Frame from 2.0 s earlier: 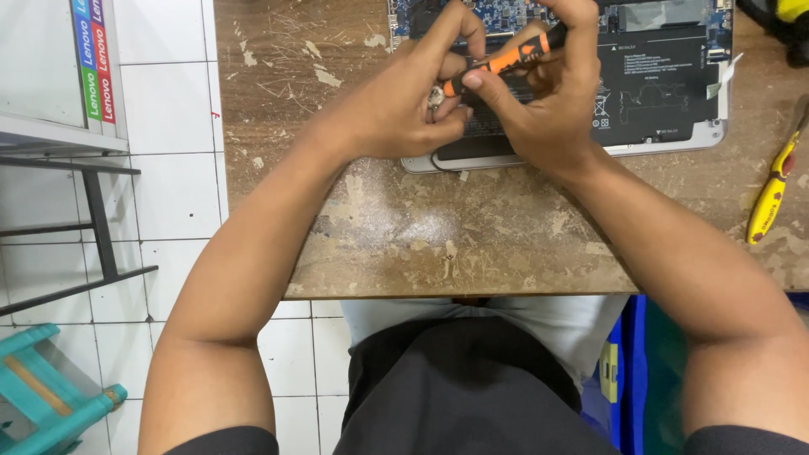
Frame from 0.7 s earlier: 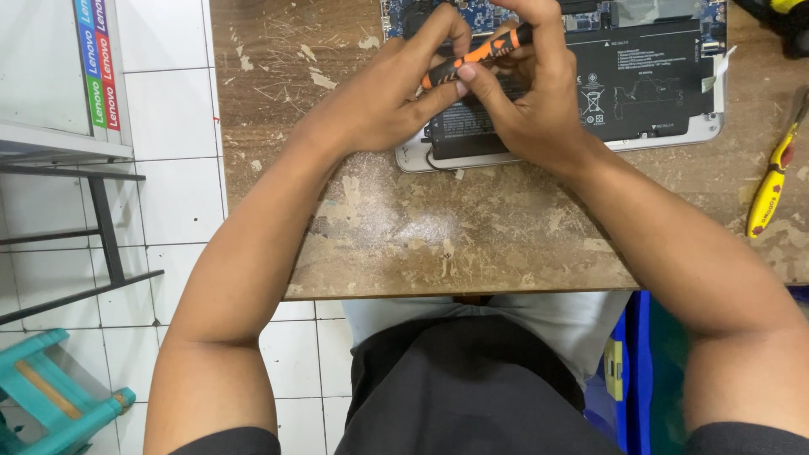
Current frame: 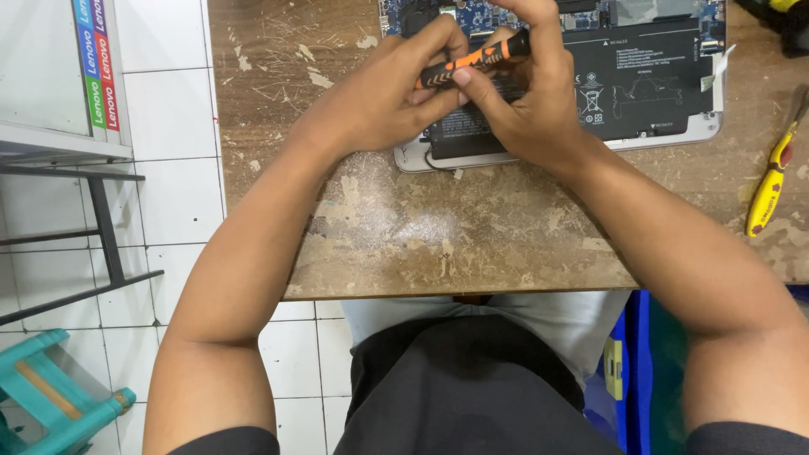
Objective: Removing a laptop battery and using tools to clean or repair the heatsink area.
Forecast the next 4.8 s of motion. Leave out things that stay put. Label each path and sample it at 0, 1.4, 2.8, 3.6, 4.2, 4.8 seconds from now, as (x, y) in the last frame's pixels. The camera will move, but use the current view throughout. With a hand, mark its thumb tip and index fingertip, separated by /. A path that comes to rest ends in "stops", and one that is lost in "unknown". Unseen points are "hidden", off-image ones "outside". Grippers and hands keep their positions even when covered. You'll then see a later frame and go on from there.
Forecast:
orange and black screwdriver: (470, 61) (461, 63) (393, 12) outside outside (359, 22)
black laptop battery: (571, 91) (573, 83) (556, 82) (592, 59) (595, 56) (582, 53)
opened silver laptop: (554, 53) (554, 53) (554, 53) (565, 24) (560, 28) (484, 116)
left hand: (466, 95)/(457, 73) (453, 152)/(461, 56) (432, 71)/(437, 27) (429, 36)/(432, 3) (439, 69)/outside (367, 132)/(330, 41)
right hand: (458, 66)/(489, 1) (627, 105)/(634, 19) (623, 147)/outside (669, 123)/outside (671, 124)/outside (653, 120)/outside

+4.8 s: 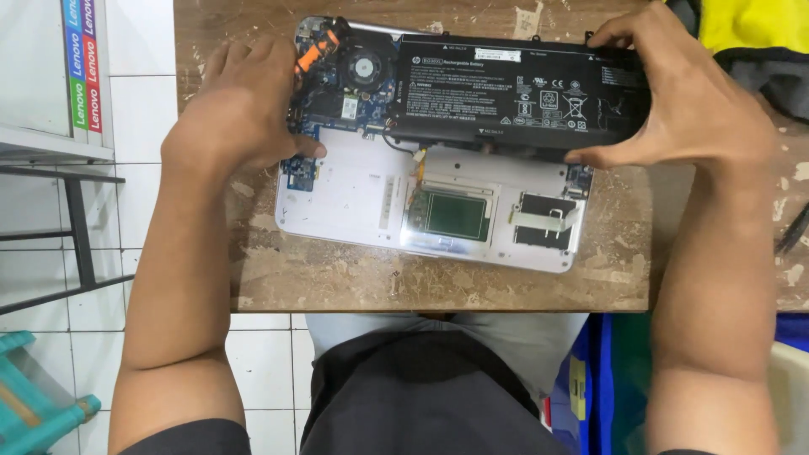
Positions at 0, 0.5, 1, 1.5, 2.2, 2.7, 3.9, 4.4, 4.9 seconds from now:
orange and black screwdriver: (313, 53) (344, 45) (388, 66) (389, 70) (388, 73) (391, 75) (395, 79) (377, 67) (376, 74)
black laptop battery: (520, 95) (505, 48) (548, 18) (580, 18) (592, 24) (587, 14) hidden hidden (624, 37)
opened silver laptop: (436, 145) (433, 160) (435, 161) (436, 161) (435, 160) (434, 160) (433, 162) (428, 151) (435, 156)
left hand: (321, 156)/(286, 70) (370, 138)/(326, 49) (408, 155)/(398, 52) (398, 175)/(385, 70) (402, 167)/(388, 73) (404, 166)/(382, 84) (404, 168)/(384, 75) (393, 155)/(366, 71) (398, 162)/(379, 69)
right hand: (585, 160)/(598, 39) (549, 110)/(586, 23) (555, 70)/outside (558, 61)/outside (600, 68)/(675, 44) (608, 51)/(601, 7) unknown

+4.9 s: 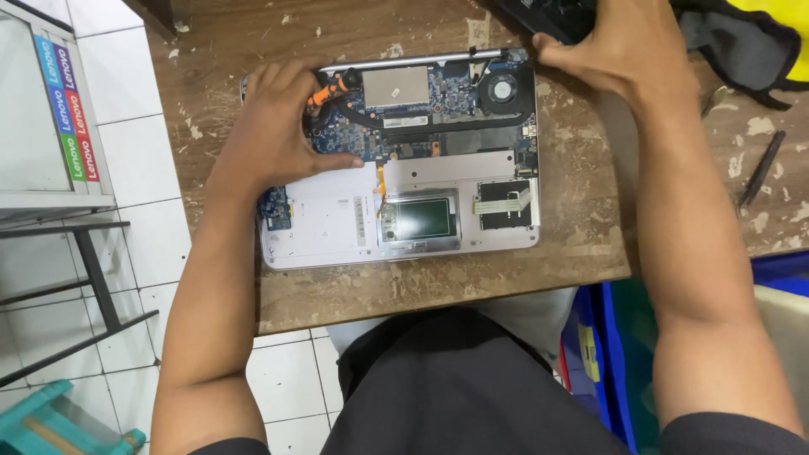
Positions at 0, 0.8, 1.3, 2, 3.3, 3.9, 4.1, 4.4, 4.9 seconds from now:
orange and black screwdriver: (326, 92) (321, 103) (297, 110) (318, 114) (327, 98) (243, 92) (244, 94) (246, 95) (243, 108)
black laptop battery: (551, 15) (644, 133) (639, 132) stops
opened silver laptop: (394, 157) (405, 156) (395, 158) (412, 156) (406, 153) stops
yellow toothbrush: (705, 114) (705, 114) (705, 114) (748, 149) (460, 84) (438, 112) (426, 118) (439, 128) (440, 133)
left hand: (361, 169)/(328, 87) (361, 163)/(320, 117) (344, 168)/(302, 115) (363, 166)/(314, 127) (357, 112)/(328, 93) (247, 71)/(248, 89) (248, 74)/(248, 78) (249, 92)/(242, 97) (274, 76)/(260, 103)
right hand: (540, 44)/outside (604, 216)/(684, 180) (602, 217)/(682, 181) (764, 177)/(758, 174) (448, 76)/(471, 79) (426, 106)/(453, 104) (415, 110)/(442, 111) (429, 122)/(443, 123) (428, 134)/(447, 127)

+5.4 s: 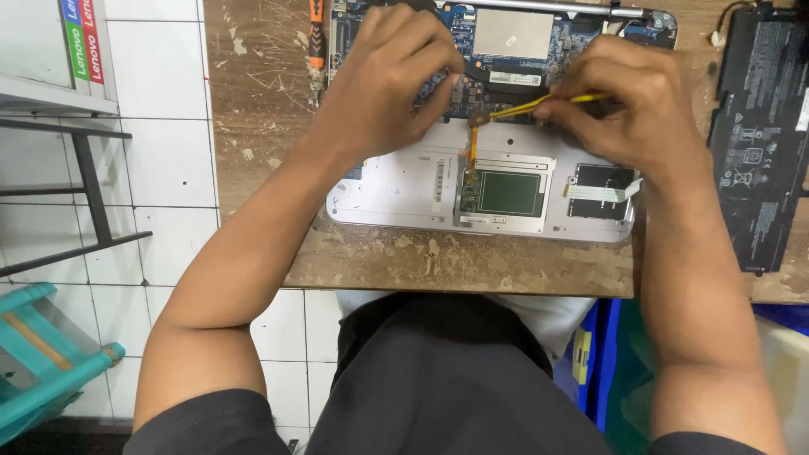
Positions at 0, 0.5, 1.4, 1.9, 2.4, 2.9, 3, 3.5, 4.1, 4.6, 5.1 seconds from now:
yellow toothbrush: (544, 104) (558, 96) (546, 101) (556, 76) (553, 98) (556, 89) (558, 84) (542, 110) (555, 95) (540, 108) (556, 75)
left hand: (451, 69)/(449, 73) (480, 114)/(471, 105) (478, 84)/(475, 86) (474, 82)/(484, 83) (471, 83)/(479, 82) (474, 114)/(487, 91) (474, 115)/(485, 90) (483, 110)/(476, 109) (484, 95)/(476, 93) (482, 86)/(478, 85) (476, 79)/(485, 80)
right hand: (530, 105)/(563, 100) (550, 97)/(591, 93) (532, 102)/(570, 100) (541, 82)/(581, 84) (538, 102)/(581, 100) (538, 97)/(582, 97) (544, 90)/(588, 89) (525, 122)/(572, 113) (542, 98)/(585, 97) (527, 106)/(566, 103) (539, 80)/(582, 83)

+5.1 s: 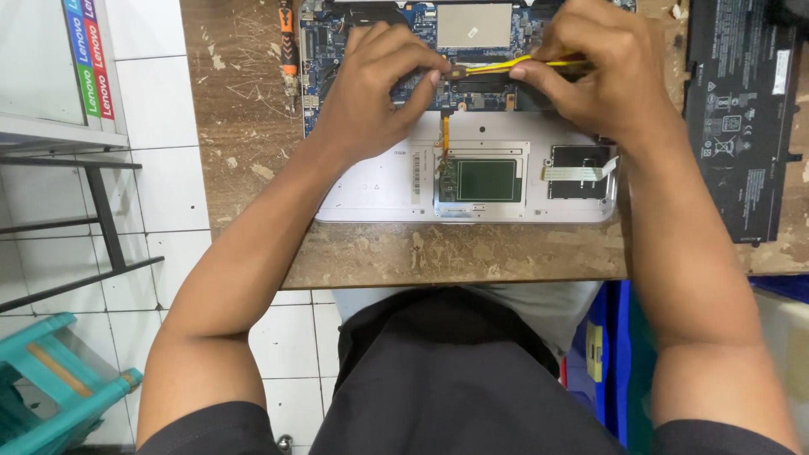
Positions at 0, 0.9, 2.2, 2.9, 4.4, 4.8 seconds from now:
yellow toothbrush: (521, 62) (516, 81) (507, 87) (503, 86) (510, 88) (508, 90)
left hand: (439, 71)/(448, 71) (416, 72)/(447, 64) (407, 75)/(446, 59) (411, 75)/(445, 62) (408, 73)/(439, 61) (440, 76)/(448, 55)
right hand: (505, 69)/(546, 67) (501, 86)/(543, 81) (496, 90)/(532, 87) (489, 91)/(527, 87) (498, 94)/(531, 87) (498, 94)/(534, 88)

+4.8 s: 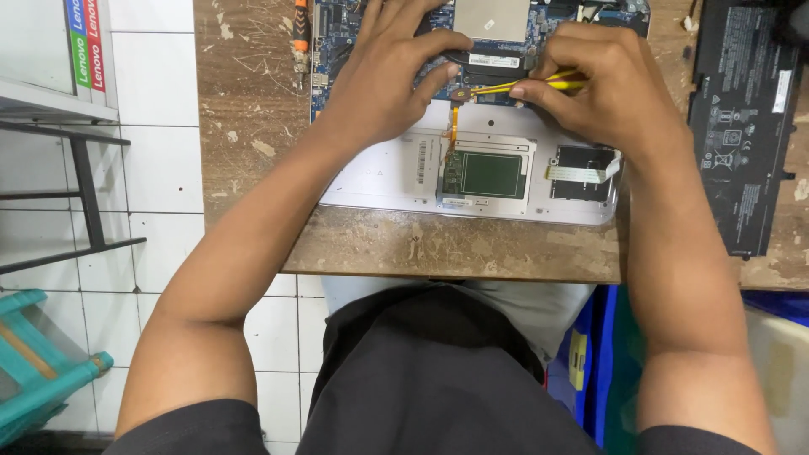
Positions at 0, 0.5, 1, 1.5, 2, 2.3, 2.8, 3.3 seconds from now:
yellow toothbrush: (521, 86) (519, 91) (518, 94) (510, 98) (546, 68) (547, 67) (521, 89) (524, 90)
left hand: (454, 66)/(464, 46) (453, 66)/(461, 49) (442, 58)/(457, 53) (434, 67)/(453, 69) (424, 51)/(447, 60) (447, 118)/(459, 91) (462, 78)/(445, 83) (459, 80)/(441, 89)
right hand: (510, 89)/(546, 86) (510, 99)/(548, 94) (507, 102)/(543, 93) (502, 108)/(536, 99) (536, 69)/(577, 71) (543, 64)/(582, 66) (508, 93)/(542, 88) (512, 95)/(548, 90)

